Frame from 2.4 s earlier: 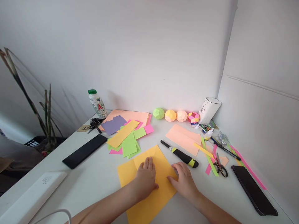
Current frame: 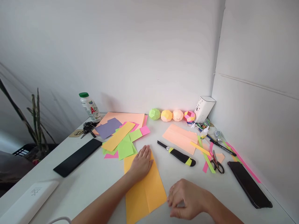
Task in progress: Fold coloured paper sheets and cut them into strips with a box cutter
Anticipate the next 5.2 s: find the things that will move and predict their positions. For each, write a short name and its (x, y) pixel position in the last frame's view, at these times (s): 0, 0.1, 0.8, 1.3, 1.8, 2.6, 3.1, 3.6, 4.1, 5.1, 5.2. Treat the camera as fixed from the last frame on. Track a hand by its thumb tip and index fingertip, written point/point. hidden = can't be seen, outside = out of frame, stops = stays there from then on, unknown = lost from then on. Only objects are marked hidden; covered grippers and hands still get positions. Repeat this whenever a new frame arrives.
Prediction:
yellow paper sheet: (144, 185) (144, 184) (144, 180) (143, 179) (143, 179) (142, 179) (142, 179) (142, 179) (143, 179) (147, 189) (147, 189)
black and lime box cutter: (179, 155) (179, 155) (188, 178) (197, 198) (196, 198) (193, 211) (188, 207) (186, 201) (178, 183) (184, 193) (182, 192)
left hand: (152, 159)/(151, 150) (151, 157)/(151, 151) (152, 158)/(153, 158) (152, 158)/(153, 159) (153, 159)/(152, 158) (163, 175)/(156, 160) (165, 178)/(157, 160) (165, 178)/(157, 160) (166, 178)/(157, 160) (165, 187)/(156, 158) (165, 187)/(156, 158)
right hand: (172, 212)/(173, 213) (172, 198)/(169, 202) (196, 182)/(189, 175) (208, 205)/(199, 195) (207, 205)/(198, 194) outside/(194, 212) outside/(188, 210) (200, 215)/(186, 201) (188, 194)/(178, 183) (195, 206)/(182, 194) (194, 203)/(182, 192)

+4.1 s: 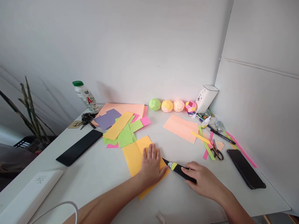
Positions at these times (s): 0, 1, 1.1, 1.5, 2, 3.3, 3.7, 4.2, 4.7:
yellow paper sheet: (146, 166) (150, 175) (150, 175) (150, 175) (150, 175) (150, 176) (150, 175) (151, 174) (152, 172)
black and lime box cutter: (180, 170) (185, 179) (184, 177) (177, 166) (174, 161) (171, 155) (170, 152) (167, 150) (174, 154)
left hand: (168, 165)/(159, 149) (167, 173)/(158, 147) (168, 173)/(158, 148) (168, 174)/(158, 147) (165, 162)/(158, 148) (164, 163)/(156, 143) unknown
right hand: (189, 179)/(179, 170) (196, 189)/(184, 179) (195, 187)/(184, 177) (186, 174)/(178, 165) (182, 169)/(174, 161) (179, 162)/(172, 155) (176, 158)/(170, 152) (172, 157)/(167, 151) (180, 158)/(174, 152)

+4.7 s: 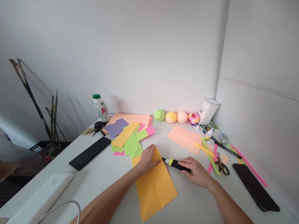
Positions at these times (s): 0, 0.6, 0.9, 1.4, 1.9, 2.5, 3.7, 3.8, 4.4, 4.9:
yellow paper sheet: (154, 183) (153, 183) (153, 183) (166, 183) (172, 178) (171, 180) (167, 183) (166, 183) (166, 181) (160, 175)
black and lime box cutter: (177, 164) (183, 156) (189, 150) (195, 155) stops
wide yellow paper strip: hidden (140, 134) (136, 138) (134, 142) stops
left hand: (160, 159)/(156, 146) (126, 134)/(123, 131) (134, 139)/(129, 131) (167, 193)/(165, 166) (163, 168)/(162, 156) (156, 153)/(158, 154) (162, 166)/(163, 157) (162, 166)/(162, 157) (161, 165)/(162, 157) (160, 164)/(161, 164)
right hand: (183, 170)/(177, 163) (189, 161)/(184, 155) (195, 157)/(190, 152) (182, 165)/(178, 159) (182, 162)/(176, 161) (179, 174)/(172, 161) (167, 180)/(167, 178) (170, 184)/(170, 183) (190, 195)/(187, 198) (195, 160)/(192, 153)

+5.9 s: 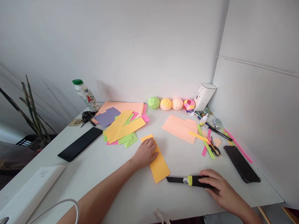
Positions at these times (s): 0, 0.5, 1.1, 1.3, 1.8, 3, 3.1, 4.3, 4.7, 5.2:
black and lime box cutter: (197, 181) (196, 189) (190, 191) (190, 190) (187, 183) (181, 167) (180, 166) (177, 158) (173, 155) (173, 152)
left hand: (157, 152)/(157, 149) (162, 158)/(158, 148) (168, 168)/(163, 149) (169, 169)/(163, 149) (169, 169)/(164, 149) (169, 169)/(161, 148) (169, 169)/(161, 148) (163, 156)/(159, 142) (163, 157)/(157, 140) (163, 158)/(156, 140)
right hand: (206, 187)/(198, 182) (210, 199)/(196, 191) (202, 207)/(186, 192) (202, 204)/(185, 191) (198, 195)/(183, 184) (190, 175)/(178, 167) (188, 174)/(177, 166) (184, 166)/(175, 158) (180, 162)/(170, 154) (180, 157)/(171, 151)

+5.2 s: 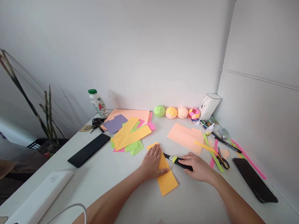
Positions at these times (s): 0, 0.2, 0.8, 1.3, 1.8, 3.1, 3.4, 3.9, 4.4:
yellow paper sheet: (163, 169) (163, 169) (162, 170) (163, 170) (164, 171) (152, 177) (150, 180) (153, 171) (133, 134)
black and lime box cutter: (179, 162) (175, 158) (174, 156) (175, 153) (182, 151) (188, 158) (180, 158) (180, 157) (183, 157)
left hand: (169, 169)/(161, 149) (168, 169)/(161, 147) (168, 170)/(160, 146) (168, 170)/(160, 146) (168, 166)/(160, 146) (154, 157)/(156, 145) (157, 162)/(157, 146) (152, 144)/(151, 142) (130, 134)/(120, 127)
right hand: (186, 169)/(177, 161) (182, 165)/(173, 158) (180, 162)/(172, 155) (179, 159)/(171, 153) (188, 156)/(179, 150) (195, 161)/(184, 158) (187, 161)/(176, 160) (187, 159)/(178, 158) (190, 161)/(180, 157)

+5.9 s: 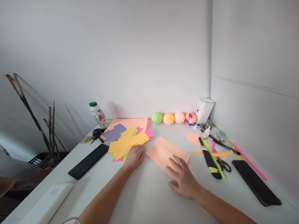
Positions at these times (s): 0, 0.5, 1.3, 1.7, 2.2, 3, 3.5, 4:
folded peach paper sheet: (168, 156) (169, 155) (163, 165) (161, 184) (160, 192) (151, 193) (143, 191) (142, 192)
left hand: (144, 151)/(147, 148) (152, 153)/(152, 148) (153, 151)/(153, 149) (158, 156)/(159, 151) (165, 174)/(161, 156) (158, 185)/(164, 165) (158, 168)/(159, 163) (159, 167)/(161, 157)
right hand: (171, 182)/(166, 169) (176, 172)/(172, 160) (171, 177)/(170, 161) (177, 171)/(167, 165) (178, 169)/(173, 162) (168, 179)/(163, 166) (158, 185)/(159, 165) (162, 188)/(161, 168)

